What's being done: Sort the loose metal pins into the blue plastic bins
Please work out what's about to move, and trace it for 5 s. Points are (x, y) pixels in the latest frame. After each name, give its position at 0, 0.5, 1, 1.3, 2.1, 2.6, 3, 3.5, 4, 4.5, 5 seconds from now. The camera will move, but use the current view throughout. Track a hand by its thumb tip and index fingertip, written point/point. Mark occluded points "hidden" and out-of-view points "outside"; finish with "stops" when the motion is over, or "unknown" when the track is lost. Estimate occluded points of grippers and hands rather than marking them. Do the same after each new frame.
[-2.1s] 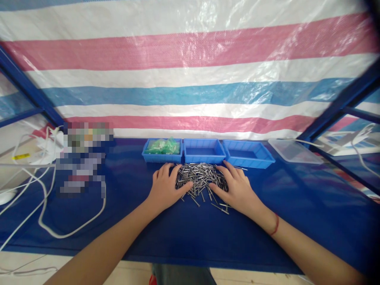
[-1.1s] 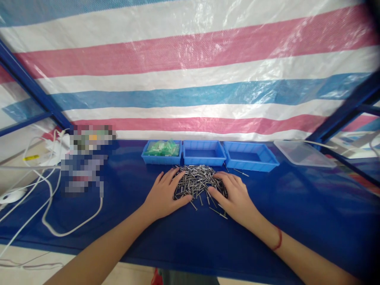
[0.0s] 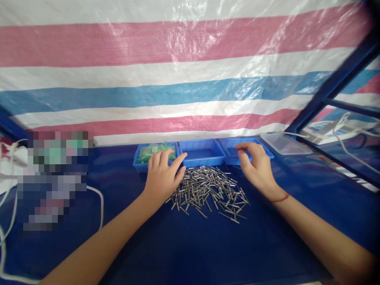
metal pin: hidden hidden hidden hidden (238, 168) (231, 175) hidden hidden hidden hidden hidden
left hand: (184, 168)/(185, 155) (195, 175)/(194, 163) (196, 180)/(196, 168) (196, 181)/(196, 169) (189, 177)/(190, 166) (186, 175)/(187, 164) (179, 166)/(179, 159) (176, 165)/(176, 163) (184, 167)/(183, 156) (189, 165)/(188, 159) (189, 166)/(189, 160)
right hand: (243, 153)/(235, 151) (225, 174)/(225, 172) (221, 175)/(224, 163) (221, 176)/(224, 167) (243, 169)/(237, 168) (237, 176)/(226, 176) (231, 164)/(227, 149) (222, 165)/(219, 160) (228, 167)/(226, 149) (230, 163)/(227, 152) (234, 162)/(227, 153)

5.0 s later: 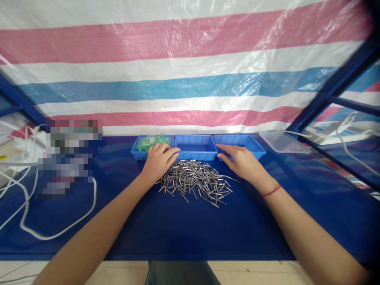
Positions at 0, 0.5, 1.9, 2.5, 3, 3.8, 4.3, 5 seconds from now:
pile of metal pins: (194, 179) (194, 179) (195, 177) (189, 177) (183, 178) stops
left hand: (178, 155)/(179, 151) (178, 160)/(181, 150) (193, 200)/(190, 167) (183, 174)/(186, 160) (178, 166)/(181, 157) (181, 167)/(183, 166) (182, 167)/(185, 166) (172, 190)/(171, 193)
right hand: (220, 155)/(216, 146) (212, 163)/(209, 149) (201, 191)/(195, 162) (194, 189)/(189, 175) (183, 189)/(186, 190) (187, 171)/(188, 169) (187, 168)/(188, 166) (194, 161)/(193, 156)

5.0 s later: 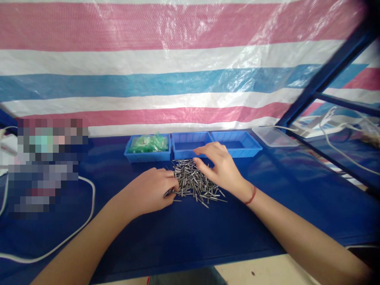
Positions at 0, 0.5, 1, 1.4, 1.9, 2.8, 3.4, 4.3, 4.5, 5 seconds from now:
metal pin: hidden hidden (189, 162) (187, 165) (190, 167) (198, 145) hidden hidden hidden hidden
left hand: (175, 194)/(173, 197) (178, 189)/(175, 194) (184, 171)/(185, 165) (183, 167)/(185, 166) (185, 169)/(186, 167) (183, 182)/(183, 184) (182, 188)/(182, 193) (190, 173)/(190, 172) (187, 172)/(186, 172) (185, 170)/(183, 161)
right hand: (197, 161)/(194, 155) (188, 183)/(186, 182) (190, 175)/(187, 175) (191, 172)/(188, 167) (191, 172)/(189, 171) (205, 146)/(207, 144) (197, 168)/(195, 172) (191, 173)/(189, 169) (191, 171)/(188, 168) (194, 165)/(189, 165)

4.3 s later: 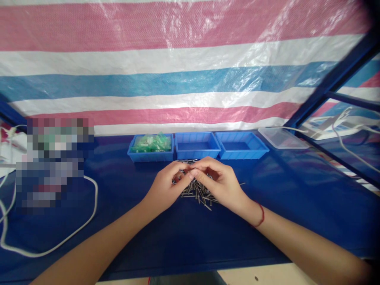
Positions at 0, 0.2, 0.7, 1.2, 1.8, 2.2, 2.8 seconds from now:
left hand: (193, 174)/(192, 173) (190, 173)/(189, 172) (188, 171)/(186, 162) (187, 191)/(186, 195) (186, 197)/(183, 194) (184, 190)/(181, 192) (187, 174)/(189, 176)
right hand: (193, 174)/(192, 171) (194, 172)/(191, 169) (196, 166)/(191, 166) (207, 149)/(208, 145) (192, 175)/(188, 174) (190, 178)/(189, 181) (193, 178)/(193, 183)

